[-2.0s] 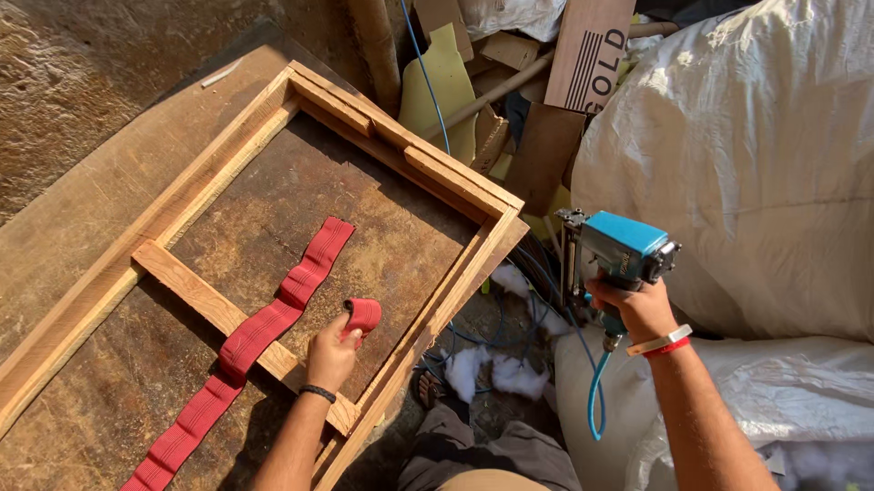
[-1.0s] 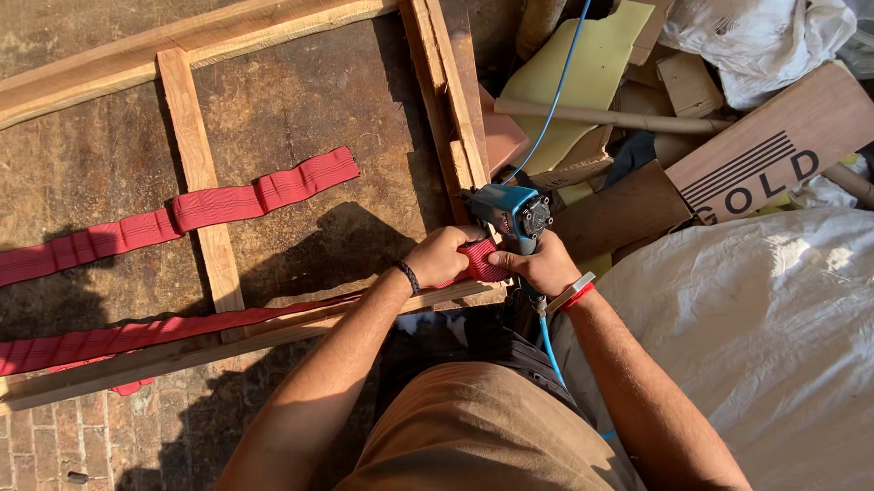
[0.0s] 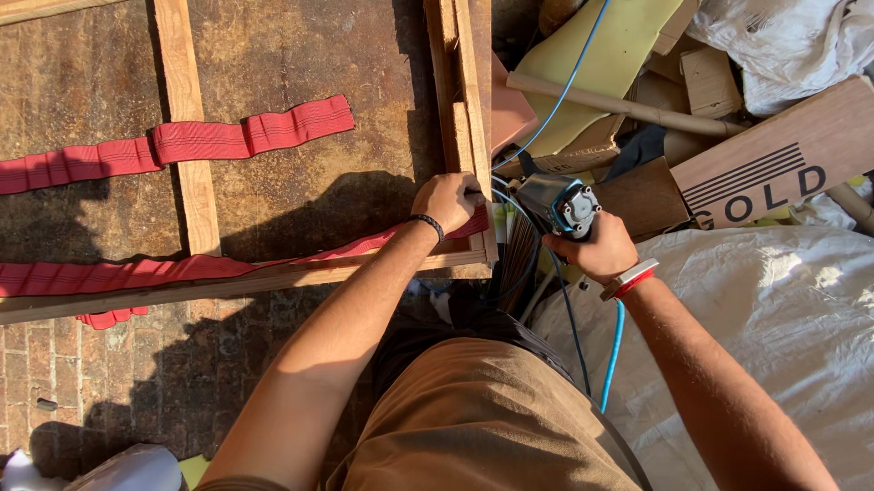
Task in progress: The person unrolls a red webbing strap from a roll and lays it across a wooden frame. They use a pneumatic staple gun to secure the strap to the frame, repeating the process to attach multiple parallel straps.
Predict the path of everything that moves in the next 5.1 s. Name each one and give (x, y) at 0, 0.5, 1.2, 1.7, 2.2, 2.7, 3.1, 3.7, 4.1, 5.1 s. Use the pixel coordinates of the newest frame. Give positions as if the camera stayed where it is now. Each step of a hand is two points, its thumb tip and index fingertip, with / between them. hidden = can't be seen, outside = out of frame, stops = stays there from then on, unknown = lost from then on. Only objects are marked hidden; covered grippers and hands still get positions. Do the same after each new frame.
blue pneumatic staple gun: (560, 205) (542, 239) (533, 228) (533, 215) (531, 195) (538, 200) (530, 178) (524, 163) (518, 137) (547, 213)
red webbing strap: (212, 269) (247, 254) (245, 246) (244, 246) (248, 262) stops
red webbing strap: (178, 142) (178, 142) (178, 142) (178, 142) (178, 142) (178, 142) (115, 148) (155, 152) (191, 191) (236, 204)
left hand: (477, 196)/(476, 192) (493, 199)/(487, 195) (487, 188)/(494, 183) (495, 193)/(487, 192) (452, 195)/(455, 187) (450, 198)/(449, 193) (368, 136)/(356, 118) (410, 129)/(398, 132) (480, 152)/(486, 137) (501, 174)/(485, 165)
right hand: (544, 240)/(557, 224) (562, 264)/(548, 229) (548, 249)/(548, 227) (554, 237)/(554, 218) (555, 224)/(565, 209) (551, 228)/(560, 209) (515, 212)/(523, 217) (497, 195)/(509, 201) (487, 176)/(499, 166) (554, 238)/(558, 201)

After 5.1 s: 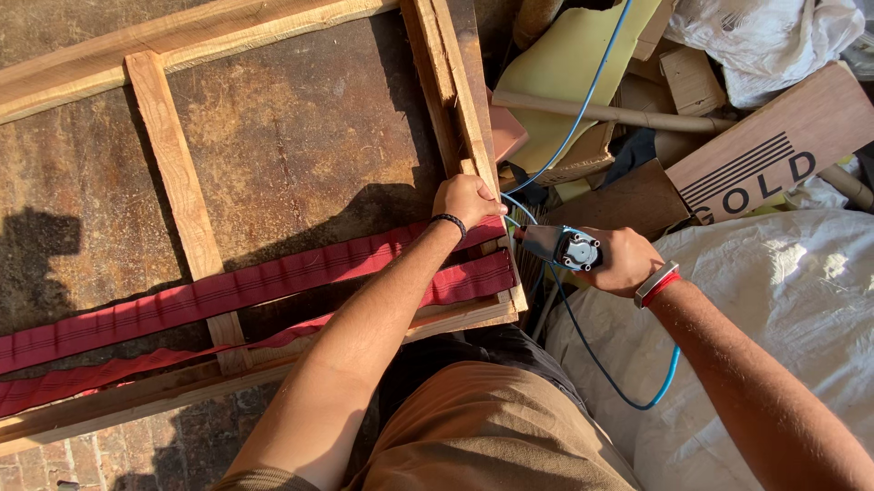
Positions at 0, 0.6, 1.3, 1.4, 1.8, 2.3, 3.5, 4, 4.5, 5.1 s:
blue pneumatic staple gun: (564, 247) (545, 236) (541, 195) (537, 193) (540, 196) (542, 216) (261, 329) (88, 343) (26, 312) outside
red webbing strap: (273, 341) (273, 341) (273, 341) (273, 341) (273, 341) (273, 341) (273, 341) (273, 341) (273, 341) (146, 368)
red webbing strap: (253, 285) (243, 281) (237, 280) (237, 280) (232, 281) (3, 387) stops
left hand: (509, 209)/(492, 201) (510, 207)/(494, 200) (485, 195)/(471, 179) (486, 195)/(471, 178) (483, 196)/(465, 186) (475, 197)/(462, 187) outside/(138, 487) outside outside outside
right hand: (575, 272)/(572, 233) (570, 253)/(552, 226) (563, 220)/(559, 193) (561, 215)/(558, 191) (564, 220)/(562, 195) (565, 235)/(570, 216) (261, 356)/(275, 338) (89, 365)/(98, 340) (16, 334)/(32, 313) outside

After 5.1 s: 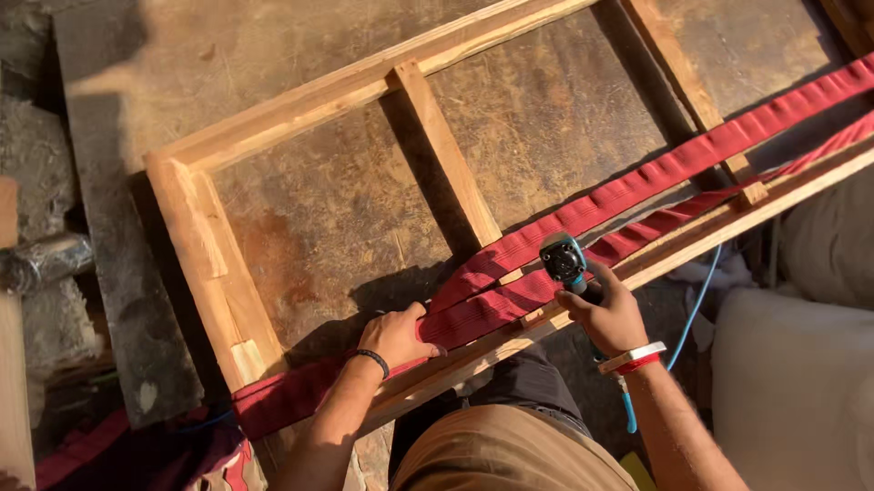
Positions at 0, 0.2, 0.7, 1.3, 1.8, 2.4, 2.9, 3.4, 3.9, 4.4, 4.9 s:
blue pneumatic staple gun: (567, 267) (554, 323) (512, 356) (509, 357) (399, 282) (406, 295) stops
red webbing strap: (526, 293) (586, 251) (531, 255) (540, 280) (555, 289) (566, 308) (592, 309) (552, 340) (494, 371) (485, 377) (497, 372)
left hand: (434, 352)/(415, 313) (407, 373)/(392, 317) (278, 365)/(246, 348) (342, 419)/(328, 407) (349, 442)/(321, 401) (303, 467)/(297, 457) (314, 363)/(324, 337) (506, 414)/(512, 433) outside outside (364, 472)/(367, 483)
right hand: (560, 295)/(572, 264) (548, 362)/(569, 316) (506, 403)/(524, 360) (483, 404)/(504, 351) (359, 320)/(360, 296) (357, 435)/(359, 427) outside outside outside/(368, 487) outside/(351, 485) (371, 484)/(345, 489)

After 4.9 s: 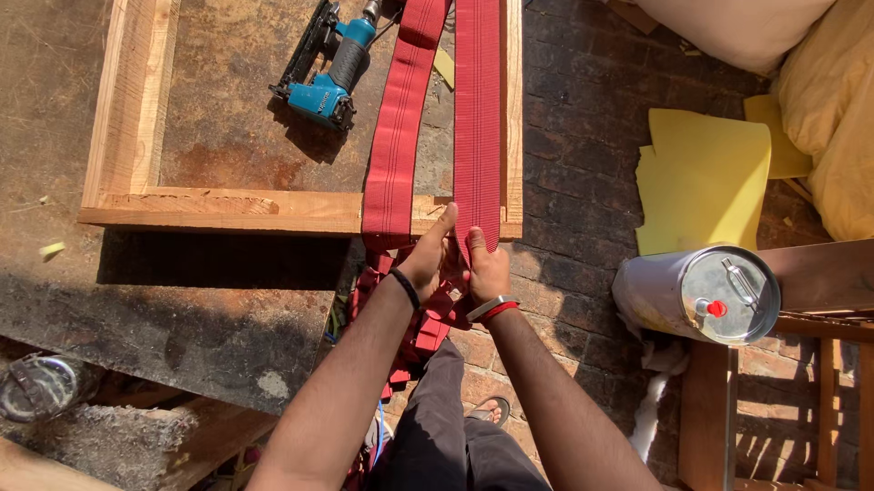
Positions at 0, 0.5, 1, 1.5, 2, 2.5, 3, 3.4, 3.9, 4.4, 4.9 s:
blue pneumatic staple gun: (325, 75) (325, 75) (325, 75) (325, 75) (325, 75) (325, 75) (325, 75) (325, 75) (322, 69) (357, 118) (558, 277)
red webbing strap: (478, 123) (467, 148) (466, 146) (467, 149) (466, 137) (473, 141) (480, 155) (479, 124) (486, 40) (484, 17) (482, 89)
left hand: (452, 210)/(475, 243) (471, 216)/(472, 247) (474, 216)/(472, 242) (472, 245)/(475, 270) (466, 248)/(457, 274) (467, 199)/(479, 210) (484, 241)/(488, 255) (486, 239)/(488, 260) (502, 255)/(502, 278) (501, 263)/(498, 288) (489, 258)/(489, 282)
right hand: (475, 230)/(465, 264) (451, 375)/(443, 399) (503, 201)/(476, 229) (492, 196)/(472, 221) (464, 209)/(459, 238) (470, 235)/(456, 251) (470, 281)/(458, 289) (474, 288)/(480, 302) (358, 82)/(327, 56) (366, 116)/(363, 94) (524, 295)/(532, 304)

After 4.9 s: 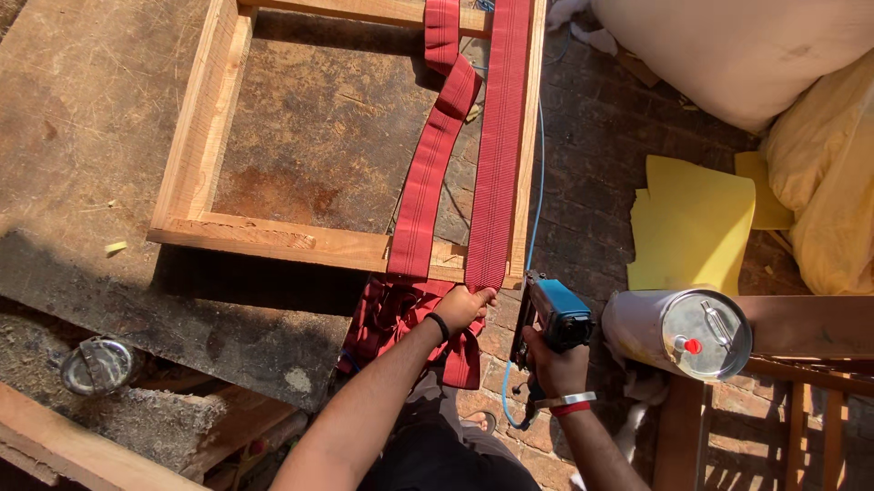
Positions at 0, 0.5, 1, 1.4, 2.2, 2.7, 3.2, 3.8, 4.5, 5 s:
blue pneumatic staple gun: (554, 314) (525, 314) (527, 321) (526, 315) (515, 336) (517, 337) (503, 332) (502, 332) (517, 304) (494, 202)
red webbing strap: (500, 143) (490, 185) (487, 215) (487, 197) (491, 193) (493, 195) (494, 199) (496, 199) (497, 185) (491, 122)
left hand: (494, 290)/(492, 311) (488, 288)/(484, 312) (485, 297)/(483, 323) (483, 295)/(471, 320) (486, 321)/(469, 343) (493, 322)/(482, 340) (499, 326)/(470, 348) (490, 327)/(476, 339) (495, 320)/(472, 343) (416, 219)/(402, 203)
right hand: (524, 328)/(530, 336) (496, 322)/(509, 310) (499, 324)/(515, 319) (499, 326)/(514, 321) (495, 361)/(502, 361) (497, 364)/(503, 371) (484, 359)/(490, 363) (484, 360)/(493, 361) (497, 330)/(510, 324) (478, 236)/(486, 195)

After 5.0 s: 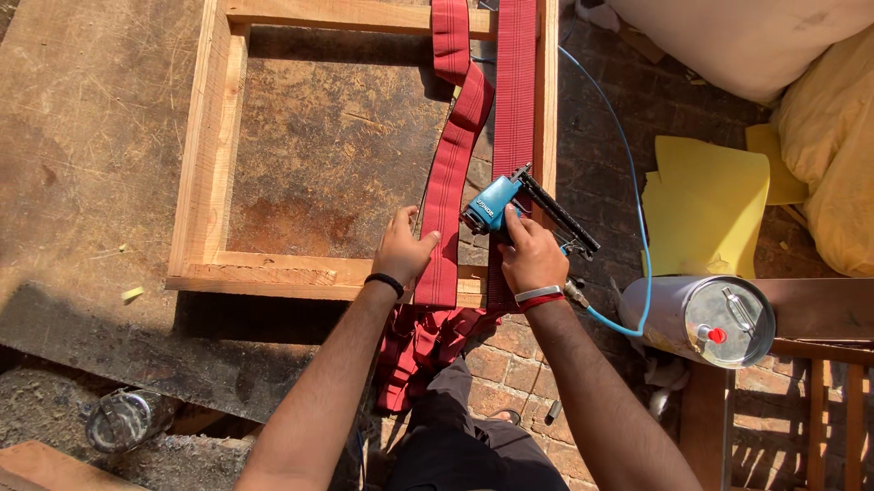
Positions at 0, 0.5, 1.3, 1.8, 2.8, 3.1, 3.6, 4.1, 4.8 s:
red webbing strap: (453, 153) (441, 128) (455, 67) outside (450, 178) (416, 153) (441, 203) (447, 204) (447, 191)
left hand: (436, 233)/(418, 216) (428, 304)/(425, 293) (436, 231)/(456, 243) (460, 290)/(411, 252) (456, 130)/(473, 135) (417, 170)/(432, 190) (443, 343)/(452, 368) (444, 328)/(451, 341) (425, 264)/(423, 258)
right hand: (502, 246)/(508, 205) (470, 257)/(482, 225) (430, 267)/(420, 290) (443, 221)/(424, 221) (460, 280)/(478, 284) (454, 301)/(466, 260) (476, 308)/(464, 274) (475, 322)/(490, 312) (442, 277)/(433, 298)

